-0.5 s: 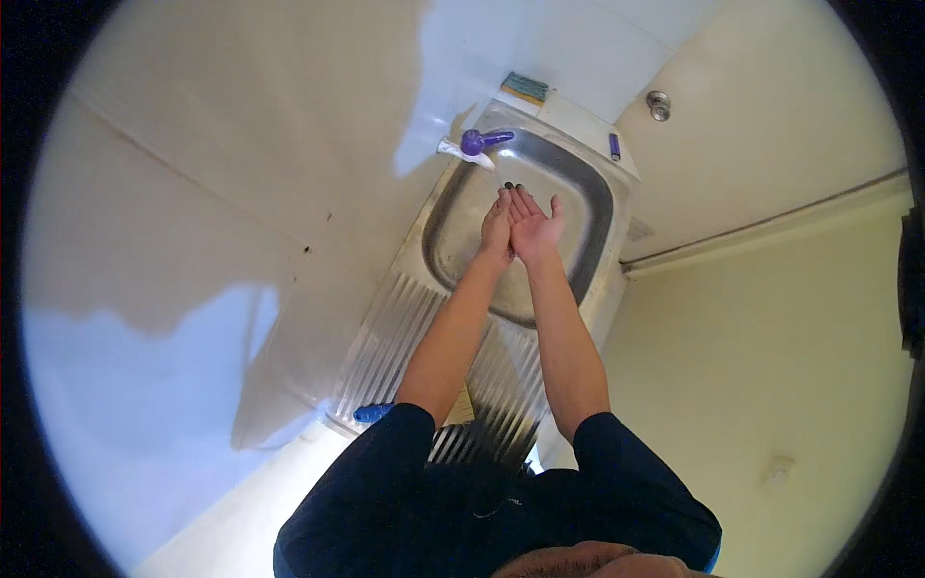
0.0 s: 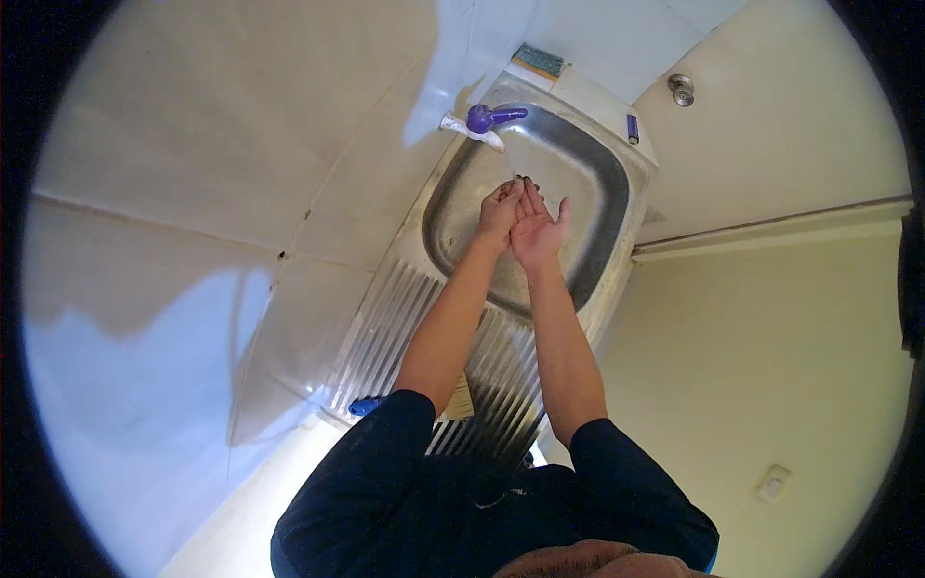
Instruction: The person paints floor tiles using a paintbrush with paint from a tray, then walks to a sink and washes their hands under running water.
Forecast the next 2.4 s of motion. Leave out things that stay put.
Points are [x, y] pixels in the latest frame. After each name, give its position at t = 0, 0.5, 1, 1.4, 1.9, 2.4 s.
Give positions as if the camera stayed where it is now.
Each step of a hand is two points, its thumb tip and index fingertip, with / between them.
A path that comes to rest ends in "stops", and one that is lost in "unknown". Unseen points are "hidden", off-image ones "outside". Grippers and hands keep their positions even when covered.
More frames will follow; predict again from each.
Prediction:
left hand: [517, 179]/[525, 182] [512, 171]/[523, 183] [505, 162]/[517, 177] [495, 160]/[518, 178] stops
right hand: [566, 197]/[523, 180] [568, 199]/[522, 183] [554, 191]/[510, 176] [561, 192]/[512, 179] [539, 192]/[510, 185] [563, 174]/[518, 167]

